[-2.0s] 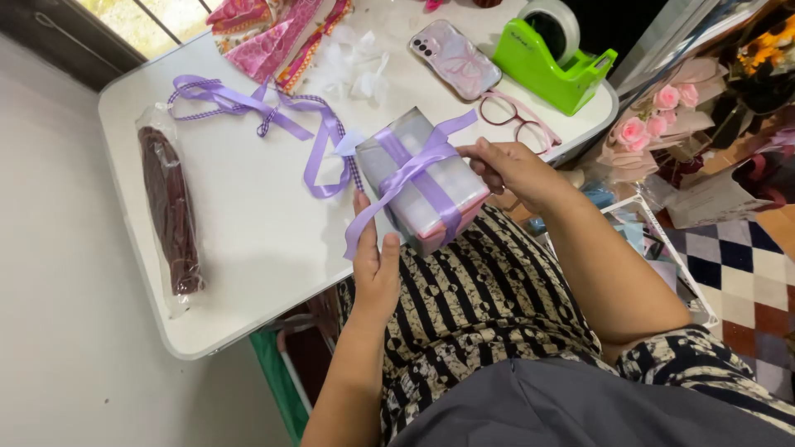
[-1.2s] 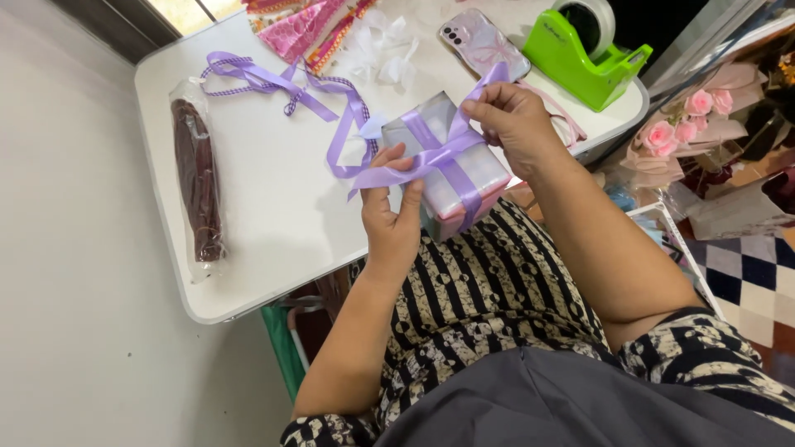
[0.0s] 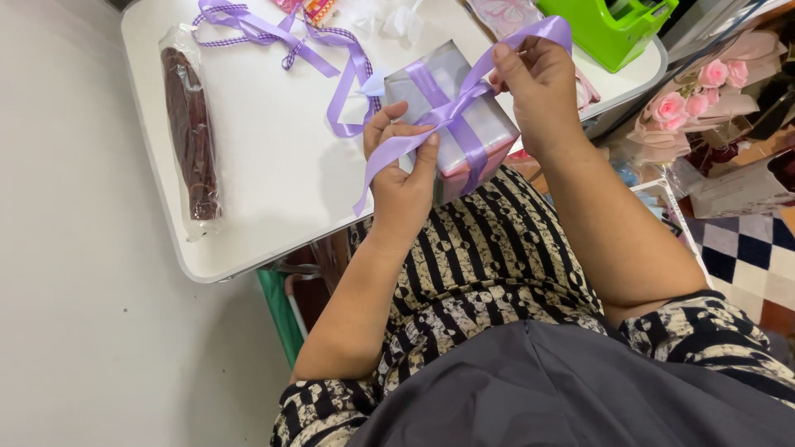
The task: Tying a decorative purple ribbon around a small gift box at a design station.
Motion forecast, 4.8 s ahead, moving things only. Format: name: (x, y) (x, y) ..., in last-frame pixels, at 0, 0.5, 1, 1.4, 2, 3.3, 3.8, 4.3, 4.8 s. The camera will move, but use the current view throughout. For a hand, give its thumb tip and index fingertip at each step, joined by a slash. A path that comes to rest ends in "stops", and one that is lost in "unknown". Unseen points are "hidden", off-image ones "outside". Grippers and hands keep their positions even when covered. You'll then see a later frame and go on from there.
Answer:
small silver and pink gift box: (450, 120) (448, 120) (446, 120) (443, 119) (441, 120) (456, 146) (447, 125) (446, 122) (442, 120)
purple satin gift ribbon: (447, 114) (444, 103) (436, 99) (439, 101) (440, 104) (467, 48) (435, 116) stops
left hand: (432, 135)/(431, 132) (429, 129)/(427, 126) (400, 117)/(403, 111) (391, 128)/(398, 122) (386, 130)/(400, 126) (460, 62)/(462, 52) (423, 135)/(432, 103) (424, 110)/(434, 106) (418, 116)/(429, 114)
right hand: (497, 47)/(497, 53) (499, 53)/(499, 45) (505, 30)/(510, 33) (511, 44)/(512, 44) (527, 37)/(525, 39) (459, 108)/(455, 91) (445, 116)/(453, 48) (439, 109)/(454, 49) (455, 110)/(459, 44)

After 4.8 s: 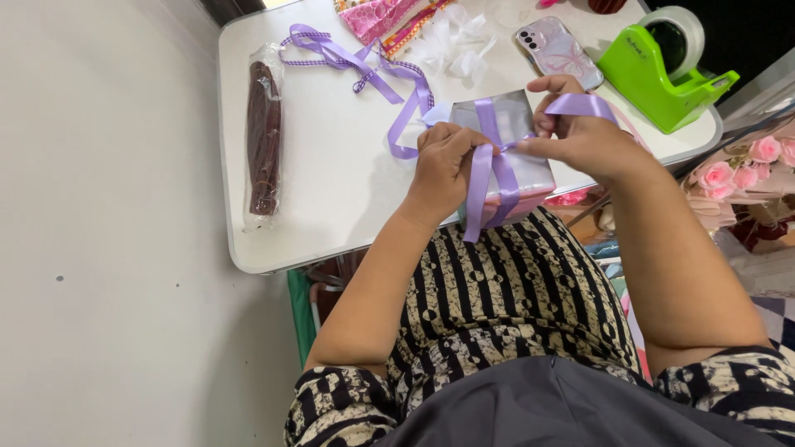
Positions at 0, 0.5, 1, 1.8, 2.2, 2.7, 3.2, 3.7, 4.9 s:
right hand: (518, 148)/(529, 91) (559, 131)/(576, 88) (543, 133)/(551, 109) (542, 137)/(544, 116) (543, 137)/(544, 119) (541, 139)/(542, 121) (550, 134)/(550, 122) (556, 127)/(553, 115) (535, 132)/(553, 113)

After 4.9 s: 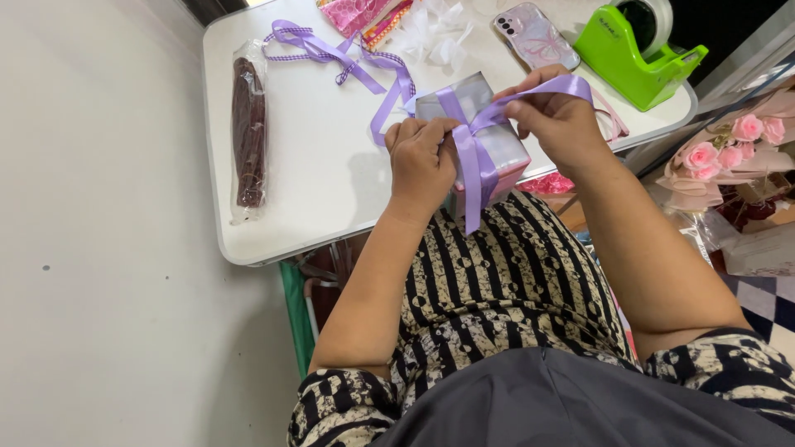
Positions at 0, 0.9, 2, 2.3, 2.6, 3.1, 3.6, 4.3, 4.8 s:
small silver and pink gift box: (473, 140) (477, 139) (478, 147) (475, 146) (477, 148) (480, 148) (485, 150) (477, 153) (474, 156)
left hand: (447, 137)/(459, 129) (454, 127)/(459, 125) (468, 124)/(463, 120) (460, 117)/(460, 128) (462, 117)/(463, 124) (470, 119)/(471, 120) (477, 126)/(473, 119) (466, 122)/(469, 138) (469, 123)/(469, 136)
right hand: (508, 109)/(524, 89) (504, 111)/(501, 90) (492, 73)/(505, 79) (514, 101)/(529, 65) (505, 94)/(515, 91) (492, 60)/(488, 84) (467, 56)/(462, 59) (481, 126)/(468, 108) (477, 124)/(472, 114)

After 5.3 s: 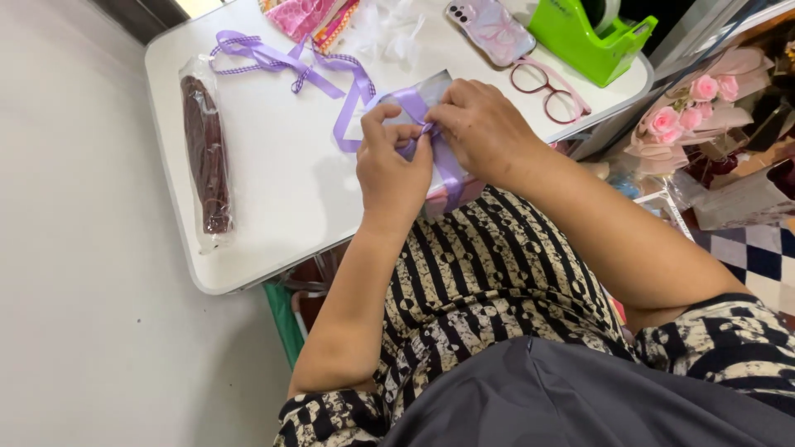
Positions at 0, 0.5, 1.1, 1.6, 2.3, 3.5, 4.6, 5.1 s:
left hand: (423, 140)/(397, 114) (422, 139)/(406, 136) (419, 137)/(416, 140) (421, 138)/(412, 138) (419, 141)/(418, 139) (429, 141)/(424, 142) (415, 158)/(411, 161) (413, 165)/(409, 169)
right hand: (439, 125)/(428, 117) (445, 135)/(439, 133) (444, 135)/(433, 137) (445, 125)/(432, 128) (434, 126)/(426, 116) (442, 122)/(433, 106) (442, 111)/(440, 82) (447, 104)/(450, 88)

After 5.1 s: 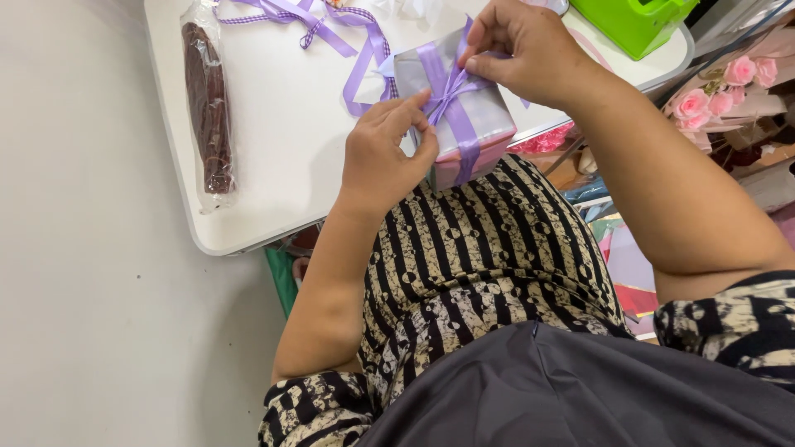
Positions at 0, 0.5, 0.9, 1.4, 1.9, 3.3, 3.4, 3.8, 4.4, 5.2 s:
purple satin gift ribbon: (450, 96) (447, 97) (451, 97) (450, 97) (448, 98) (448, 98) (446, 101) (442, 101) (437, 112) (446, 105)
left hand: (427, 131)/(423, 135) (434, 130)/(437, 125) (454, 129)/(450, 130) (447, 125)/(449, 122) (454, 126)/(455, 124) (445, 122)/(440, 123) (433, 121)/(431, 118) (426, 119)/(422, 119) (427, 121)/(424, 120) (430, 143)/(421, 101)
right hand: (468, 66)/(473, 47) (463, 128)/(471, 112) (456, 141)/(464, 128) (462, 125)/(466, 118) (458, 129)/(463, 121) (485, 68)/(478, 35) (484, 69)/(480, 47) (494, 63)/(489, 40) (446, 108)/(441, 105) (451, 98)/(455, 91)

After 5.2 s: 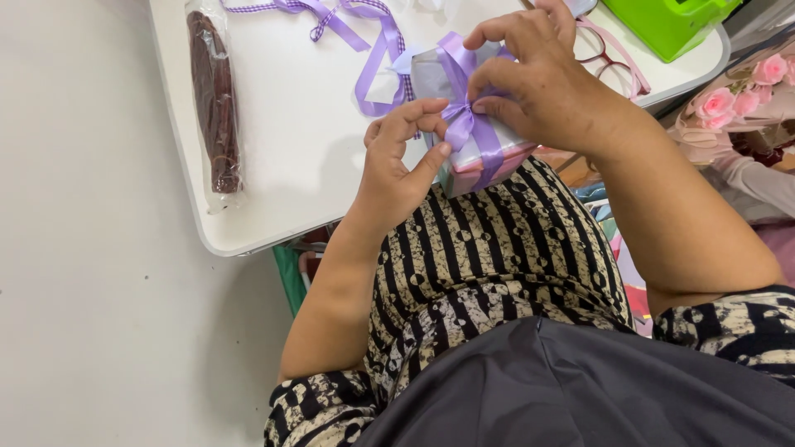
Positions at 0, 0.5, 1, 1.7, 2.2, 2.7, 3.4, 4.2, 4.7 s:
small silver and pink gift box: (470, 118) (468, 111) (464, 108) (464, 110) (464, 109) (469, 105) (408, 104) (430, 108) (416, 119)
purple satin gift ribbon: (466, 109) (464, 106) (466, 102) (468, 102) (464, 108) (459, 104) (401, 74) (426, 74) (417, 85)
left hand: (447, 148)/(441, 105) (456, 132)/(450, 97) (448, 126)/(441, 96) (460, 135)/(457, 102) (452, 134)/(458, 113) (492, 176)/(444, 107) (399, 132)/(320, 87) (420, 136)/(361, 84) (413, 170)/(373, 130)
right hand: (471, 100)/(476, 94) (470, 111)/(478, 109) (459, 157)/(476, 129) (475, 135)/(481, 125) (476, 143)/(484, 132) (509, 74)/(506, 39) (519, 66)/(525, 10) (504, 116)/(522, 56) (499, 147)/(491, 81)

